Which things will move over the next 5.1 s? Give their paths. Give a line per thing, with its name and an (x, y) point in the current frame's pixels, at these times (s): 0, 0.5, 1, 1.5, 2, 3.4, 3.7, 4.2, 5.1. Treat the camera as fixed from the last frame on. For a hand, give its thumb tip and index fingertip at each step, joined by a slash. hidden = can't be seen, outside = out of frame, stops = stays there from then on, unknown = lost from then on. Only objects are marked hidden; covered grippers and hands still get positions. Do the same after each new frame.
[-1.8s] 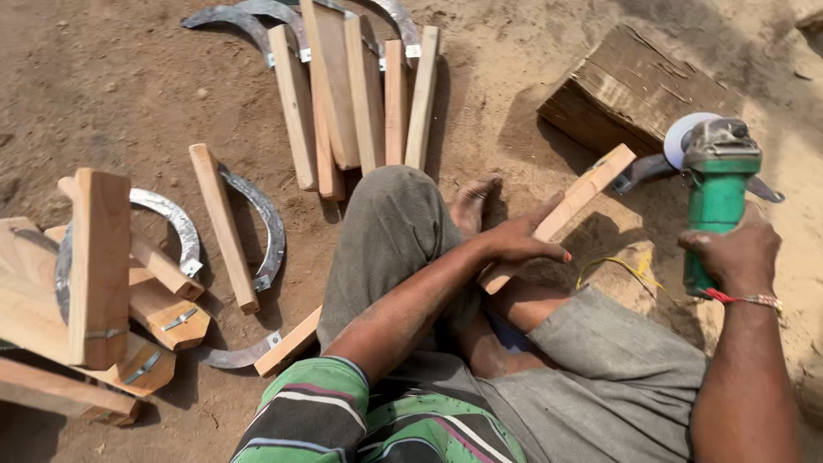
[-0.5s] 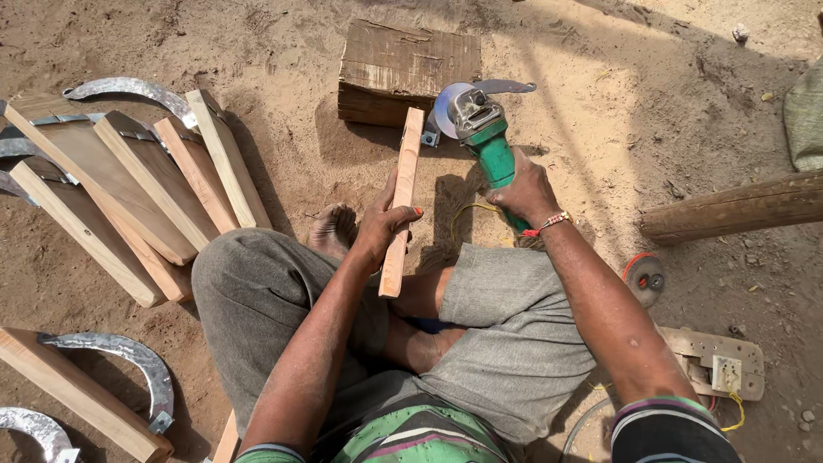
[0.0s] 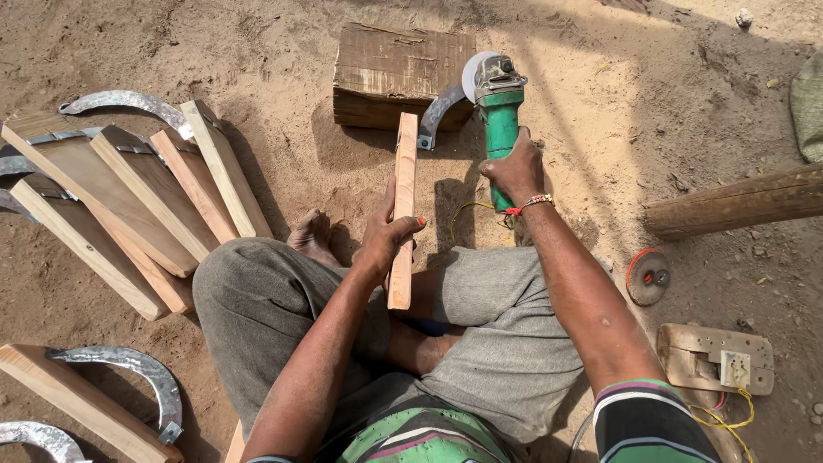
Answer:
green angle grinder: (500, 122) (517, 117) (515, 117) (476, 143) (472, 137) (458, 114) (458, 112) (484, 94) (463, 111)
curved blade cutter with wooden base: (405, 184) (405, 188) (402, 192) (394, 187) (387, 182) (383, 180) (382, 173) (381, 166) (379, 166)
left hand: (418, 222)/(391, 176) (422, 229)/(388, 178) (418, 232)/(386, 182) (406, 230)/(380, 183) (393, 222)/(373, 175) (394, 225)/(371, 174) (390, 216)/(370, 165) (390, 211)/(372, 158) (392, 208)/(365, 172)
right hand: (483, 170)/(508, 143) (492, 160)/(523, 136) (492, 165)/(521, 141) (478, 180)/(496, 151) (465, 182)/(485, 153) (471, 162)/(486, 128) (473, 154)/(486, 121) (485, 145)/(503, 112) (479, 152)/(491, 117)

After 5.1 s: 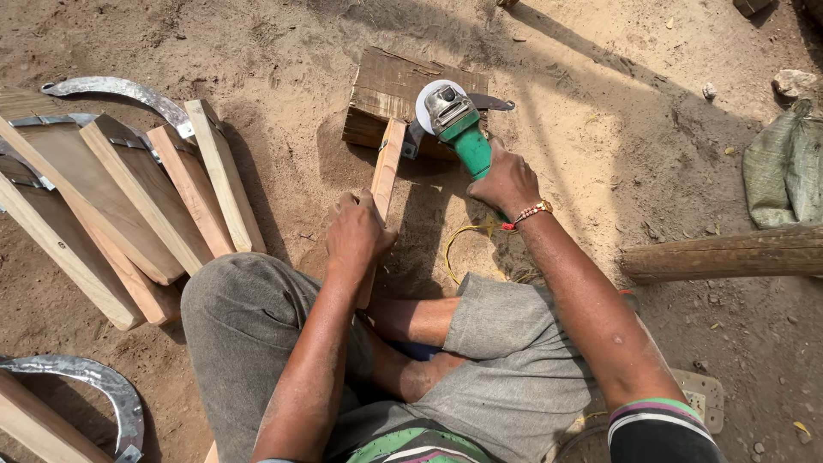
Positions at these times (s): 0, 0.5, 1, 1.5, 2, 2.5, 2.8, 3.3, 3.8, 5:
green angle grinder: (468, 144) (474, 140) (479, 149) (473, 149) (460, 153) (470, 147) (467, 128) (459, 121) (478, 115) (477, 126)
left hand: (391, 231)/(367, 191) (484, 140)/(487, 165) (503, 144)/(498, 150) (500, 162)/(496, 162) (492, 160)/(488, 162) (501, 151)/(498, 157) (498, 133)/(494, 143) (489, 122)/(489, 132) (500, 126)/(503, 137) (500, 138)/(502, 147)
right hand: (479, 185)/(493, 153) (475, 189)/(499, 154) (487, 212)/(501, 153) (485, 212)/(498, 152) (480, 211)/(491, 165) (478, 210)/(502, 163) (476, 195)/(495, 152) (473, 189)/(492, 143) (481, 189)/(509, 137) (478, 199)/(508, 153)

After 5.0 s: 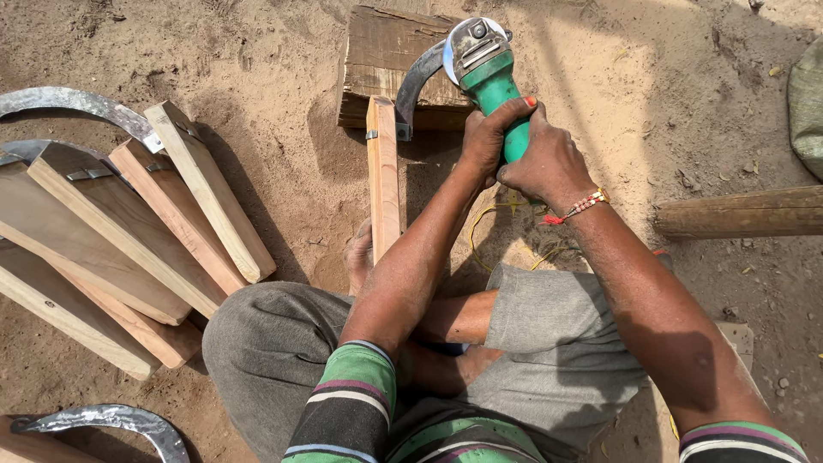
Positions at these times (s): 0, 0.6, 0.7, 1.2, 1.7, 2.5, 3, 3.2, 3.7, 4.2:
green angle grinder: (494, 87) (485, 98) (473, 109) (464, 71) (490, 63) (522, 81) (513, 77) (509, 83) (502, 79) (503, 64)
left hand: (524, 101)/(525, 111) (516, 114)/(515, 110) (505, 111)/(505, 108) (499, 75)/(500, 80) (515, 77)/(513, 88) (547, 93)/(546, 104) (541, 93)/(537, 102) (538, 99)/(536, 106) (530, 94)/(529, 104) (531, 69)/(533, 83)
right hand: (501, 175)/(532, 116) (514, 169)/(523, 114) (507, 169)/(515, 119) (474, 157)/(496, 116) (492, 153)/(522, 101) (509, 165)/(550, 115) (509, 158)/(545, 107) (514, 159)/(545, 107) (510, 162)/(544, 99) (507, 148)/(540, 87)

